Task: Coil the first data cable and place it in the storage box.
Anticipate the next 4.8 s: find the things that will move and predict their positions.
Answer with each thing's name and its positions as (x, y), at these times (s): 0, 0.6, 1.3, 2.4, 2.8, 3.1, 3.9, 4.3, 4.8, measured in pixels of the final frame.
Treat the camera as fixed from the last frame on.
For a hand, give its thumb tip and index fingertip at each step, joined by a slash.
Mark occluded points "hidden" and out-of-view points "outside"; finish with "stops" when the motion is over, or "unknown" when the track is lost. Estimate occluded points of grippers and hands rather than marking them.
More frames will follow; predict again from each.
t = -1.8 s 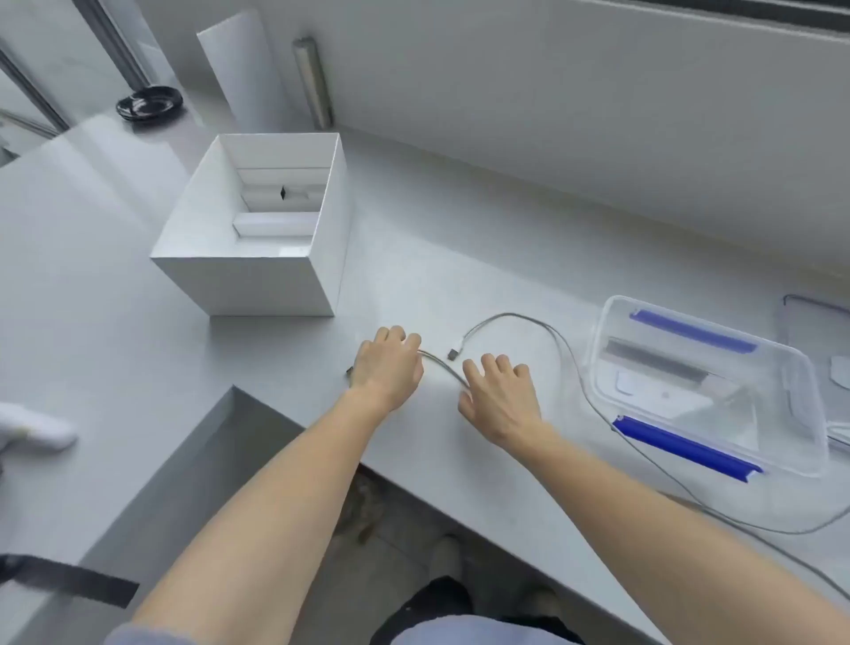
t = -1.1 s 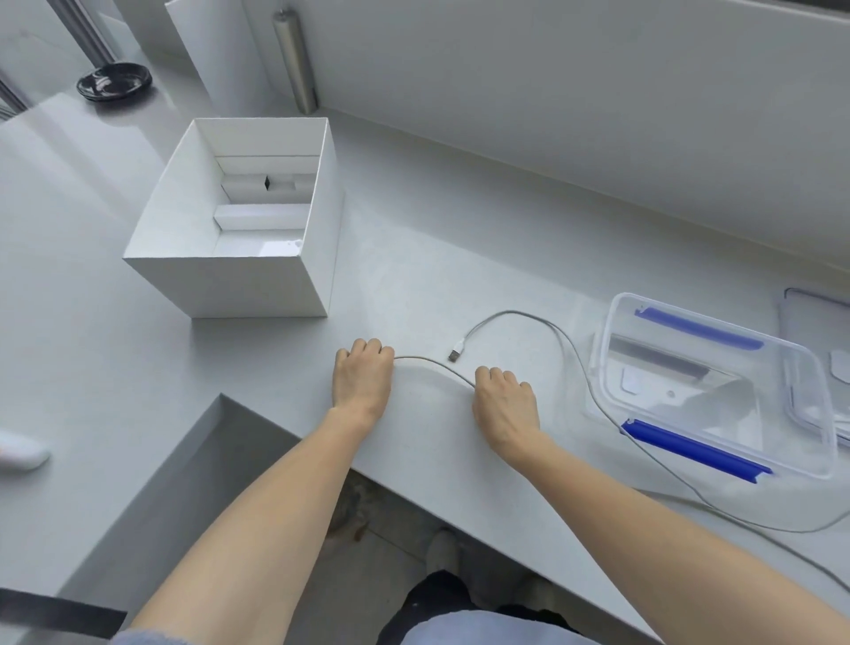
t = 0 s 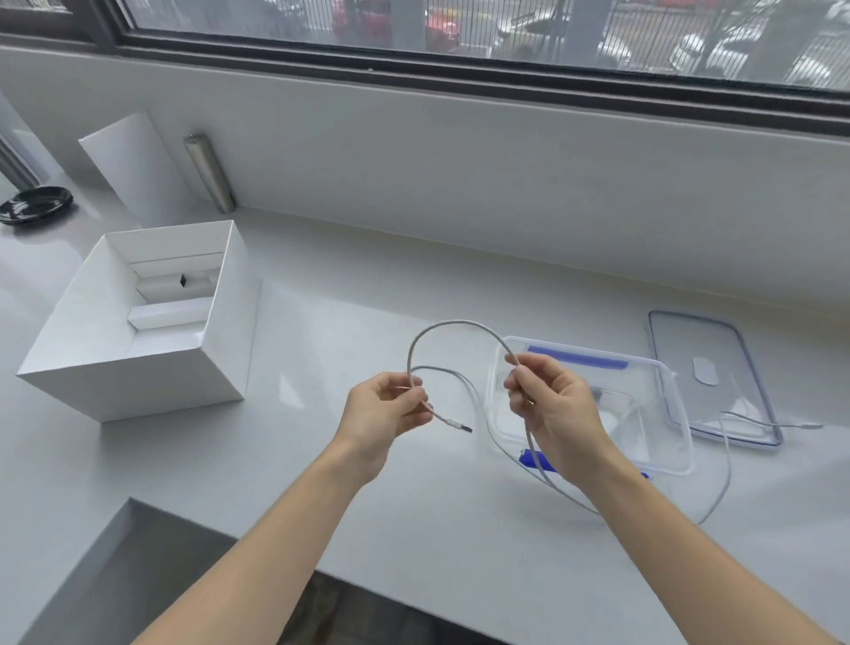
beige-grey USB cable: (505, 344) (619, 436) (720, 389) (608, 361) (627, 372) (640, 376) (648, 374) (661, 359) (640, 376)
left hand: (419, 394)/(422, 388) (599, 375)/(597, 370) (719, 445)/(717, 452) (554, 337)/(561, 330) (612, 330)/(605, 329) (623, 334)/(615, 331) (651, 411)/(644, 417) (608, 470)/(606, 495) (526, 385)/(537, 386)
right hand: (514, 374)/(505, 363) (689, 345)/(640, 335) (753, 331)/(726, 310) (686, 331)/(650, 332) (650, 349)/(610, 354) (638, 352)/(603, 357) (689, 318)/(681, 323) (711, 299)/(703, 301) (690, 316)/(679, 322)

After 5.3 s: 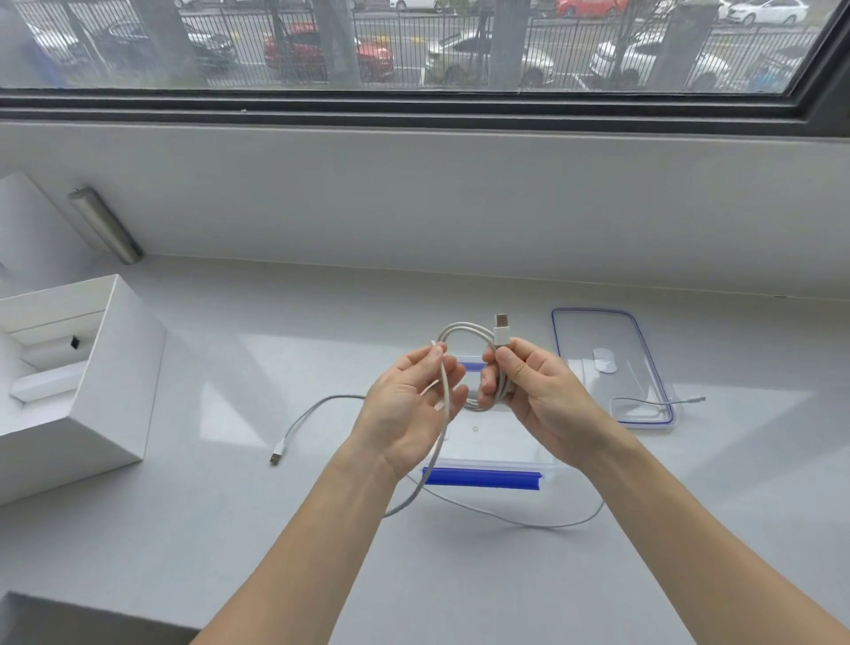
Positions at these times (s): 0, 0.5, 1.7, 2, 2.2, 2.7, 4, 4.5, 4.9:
beige-grey USB cable: (462, 326) (478, 395) (492, 378) (482, 382) (466, 392) (454, 422) (437, 415) (430, 446) (426, 459)
left hand: (444, 350)/(447, 349) (458, 348)/(449, 353) (464, 482)/(464, 465) (389, 435)/(410, 409) (382, 421)/(399, 424) (443, 415)/(467, 420) (343, 340)/(347, 340) (413, 377)/(431, 382) (421, 399)/(440, 405)
right hand: (498, 351)/(477, 361) (479, 368)/(455, 382) (539, 326)/(525, 327) (533, 328)/(524, 330) (518, 334)/(511, 339) (499, 357)/(485, 365) (488, 360)/(472, 369) (471, 368)/(456, 386) (468, 371)/(459, 390)

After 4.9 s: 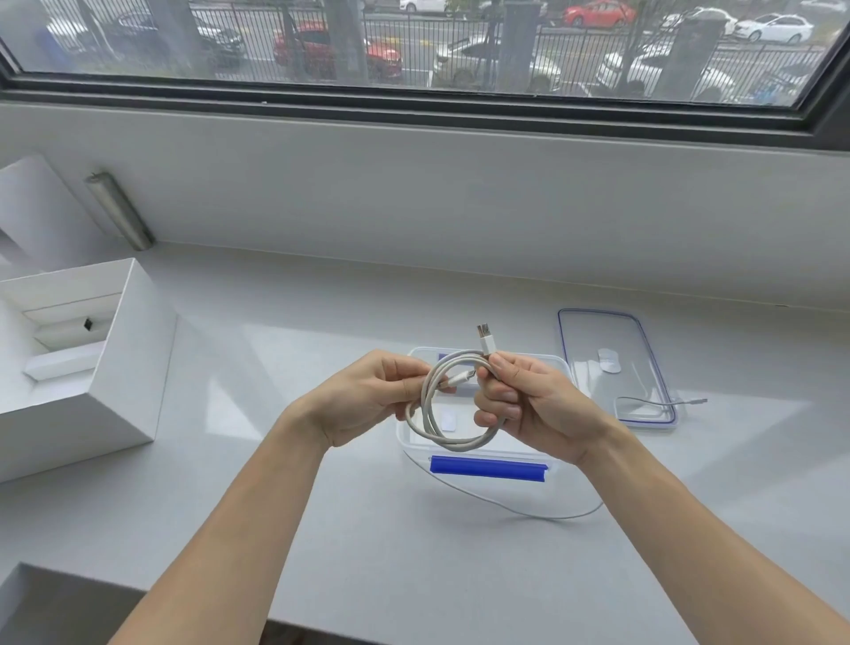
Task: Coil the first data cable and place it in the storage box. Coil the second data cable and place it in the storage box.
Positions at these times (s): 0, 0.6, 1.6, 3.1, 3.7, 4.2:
beige-grey USB cable: (445, 440) (430, 435) (475, 401) (442, 435) (441, 431) (440, 427)
white USB cable: (494, 503) (494, 503) (494, 503) (494, 503) (344, 384) (325, 385)
left hand: (441, 383)/(459, 390) (418, 352)/(430, 350) (462, 345)/(464, 350) (445, 388)/(437, 395) (326, 382)/(329, 377) (300, 409)/(306, 394)
right hand: (487, 358)/(478, 375) (461, 363)/(453, 377) (507, 351)/(494, 348) (468, 405)/(473, 417) (361, 389)/(370, 383) (357, 401)/(357, 380)

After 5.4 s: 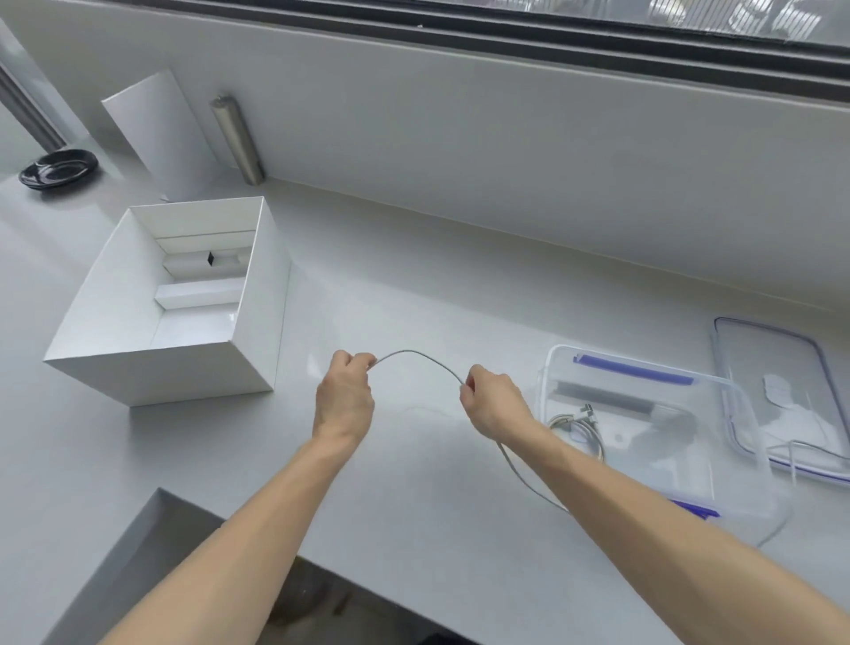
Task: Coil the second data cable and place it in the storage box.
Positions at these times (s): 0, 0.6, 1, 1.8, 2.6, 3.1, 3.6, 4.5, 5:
white USB cable: (511, 465) (683, 526) (814, 570) (840, 384) outside (836, 457) (832, 447) (800, 376) (771, 455)
left hand: (350, 380)/(368, 361) (458, 366)/(481, 356) (570, 346)/(587, 342) (761, 427)/(754, 415) (763, 564)/(759, 587) (605, 425)/(598, 438) (751, 366)/(780, 357) (802, 452)/outside (813, 477)/(731, 461)
right hand: (471, 385)/(474, 395) (625, 429)/(612, 440) (770, 502)/(747, 497) (808, 452)/(777, 399) outside outside (841, 381)/(820, 383) (802, 402)/(772, 397) (830, 394)/(814, 402)

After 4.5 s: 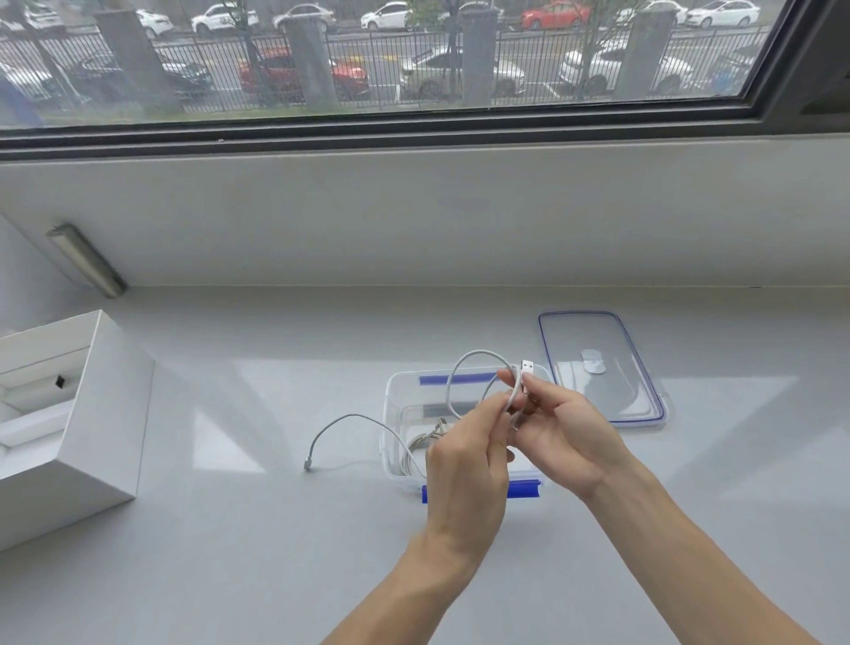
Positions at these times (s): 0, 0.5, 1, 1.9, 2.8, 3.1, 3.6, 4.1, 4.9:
white USB cable: (478, 354) (482, 420) (496, 435) (495, 411) (470, 423) (476, 376) (472, 370) (503, 405) (491, 399)
left hand: (500, 411)/(523, 394) (516, 428)/(477, 434) (468, 397)/(472, 384) (488, 501)/(495, 526) (476, 375)/(477, 383) (498, 380)/(502, 400) (510, 418)/(511, 391) (420, 485)/(437, 483) (443, 501)/(460, 448)
right hand: (518, 371)/(492, 374) (525, 360)/(511, 370) (524, 364)/(504, 374) (524, 344)/(514, 360) (496, 386)/(489, 406) (495, 387)/(467, 402) (509, 372)/(488, 388) (547, 339)/(533, 353) (537, 338)/(519, 350)

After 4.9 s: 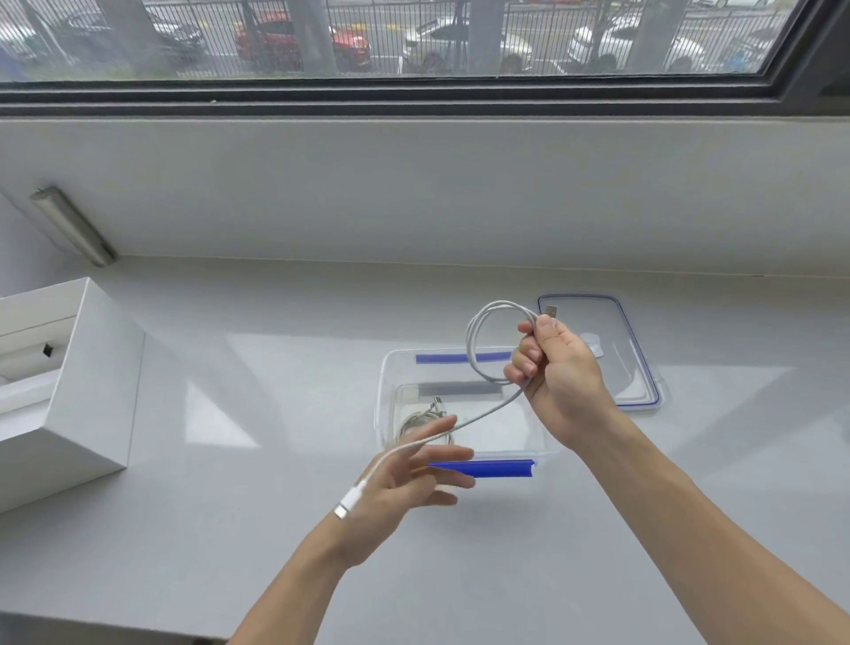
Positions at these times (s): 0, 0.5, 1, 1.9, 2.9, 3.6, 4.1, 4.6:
white USB cable: (489, 378) (481, 381) (459, 395) (461, 388) (440, 417) (418, 439) (438, 458) (431, 441)
left hand: (437, 478)/(456, 427) (391, 386)/(425, 417) (431, 380)/(447, 380) (444, 399)/(449, 349) (410, 332)/(422, 336) (381, 337)/(388, 327) (422, 389)/(427, 402) (432, 360)/(439, 341)
right hand: (538, 317)/(520, 329) (530, 317)/(512, 330) (498, 315)/(482, 333) (502, 315)/(486, 333) (476, 348)/(461, 368) (452, 362)/(443, 385) (443, 363)/(448, 378) (446, 356)/(440, 372)

